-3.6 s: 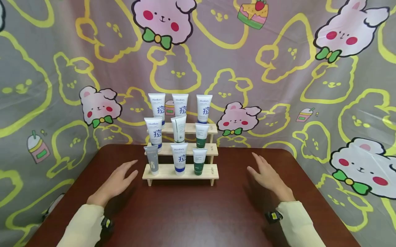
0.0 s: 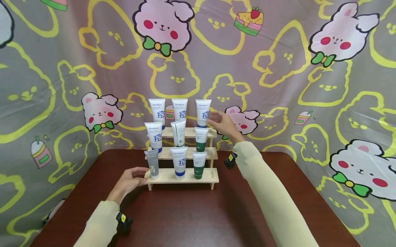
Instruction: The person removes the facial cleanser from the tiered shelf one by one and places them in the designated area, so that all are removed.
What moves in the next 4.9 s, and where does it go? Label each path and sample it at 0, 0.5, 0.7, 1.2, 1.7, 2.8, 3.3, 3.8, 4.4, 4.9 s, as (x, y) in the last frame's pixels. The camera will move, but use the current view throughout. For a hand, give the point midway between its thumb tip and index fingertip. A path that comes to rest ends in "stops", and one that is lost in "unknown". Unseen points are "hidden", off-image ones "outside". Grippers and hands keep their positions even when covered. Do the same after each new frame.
white and blue facial cleanser tube: (202, 113) (203, 113) (203, 113) (205, 113) (215, 113) (230, 127) (234, 136) (232, 146) (230, 153) (230, 157)
right hand: (209, 117) (205, 115) (204, 114) (205, 116) (216, 114) (231, 126) (235, 134) (233, 143) (231, 150) (231, 155)

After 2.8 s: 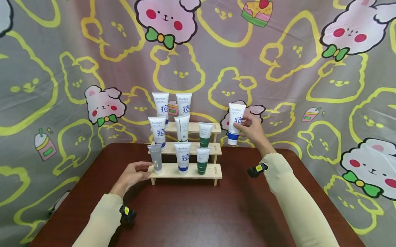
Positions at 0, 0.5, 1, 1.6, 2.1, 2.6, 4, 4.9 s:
white and blue facial cleanser tube: (235, 123) (239, 132) (236, 142) (234, 150) (235, 154) (234, 159) (229, 164) (229, 165)
right hand: (236, 122) (240, 130) (237, 139) (236, 146) (235, 151) (235, 155) (231, 159) (232, 160)

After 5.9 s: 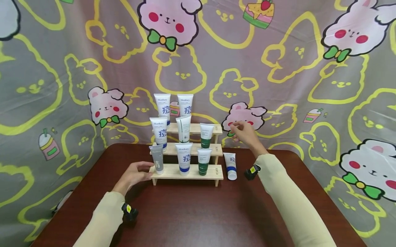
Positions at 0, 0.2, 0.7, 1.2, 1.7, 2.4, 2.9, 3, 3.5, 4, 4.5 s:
white and blue facial cleanser tube: (185, 108) (185, 108) (185, 108) (185, 108) (186, 107) (189, 107) (202, 100) (204, 100) (217, 96) (225, 105) (231, 115)
right hand: (231, 126) (226, 119) (210, 110) (193, 102) (187, 104) (190, 102) (205, 94) (207, 93) (220, 87) (229, 95) (235, 104)

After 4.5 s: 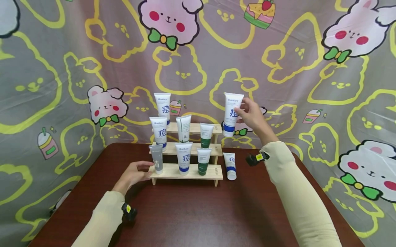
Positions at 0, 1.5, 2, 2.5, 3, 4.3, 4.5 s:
white and blue facial cleanser tube: (231, 115) (240, 136) (243, 143) (246, 151) (248, 158) (245, 166) (246, 167)
right hand: (235, 104) (242, 126) (247, 133) (250, 141) (251, 149) (249, 157) (249, 158)

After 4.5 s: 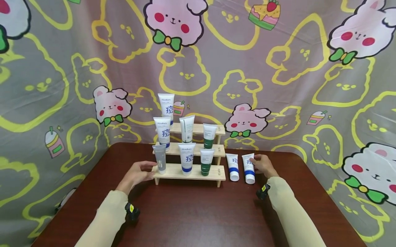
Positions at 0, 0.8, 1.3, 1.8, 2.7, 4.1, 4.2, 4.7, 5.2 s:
right hand: (252, 159) (254, 162) (257, 159) (247, 136) (207, 102) (170, 98) (170, 99) (170, 104) (174, 96)

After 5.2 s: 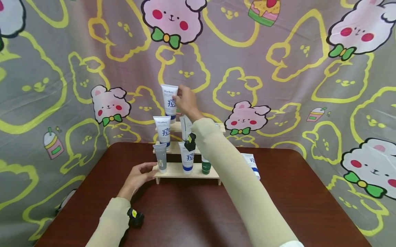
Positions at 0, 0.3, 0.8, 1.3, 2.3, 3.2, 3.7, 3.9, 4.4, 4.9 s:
white and blue facial cleanser tube: (170, 103) (173, 98) (188, 87) (209, 86) (242, 113) (257, 140) (263, 149) (264, 152) (269, 160) (269, 164)
right hand: (173, 94) (176, 89) (194, 76) (217, 74) (248, 100) (262, 128) (266, 138) (268, 141) (272, 150) (272, 153)

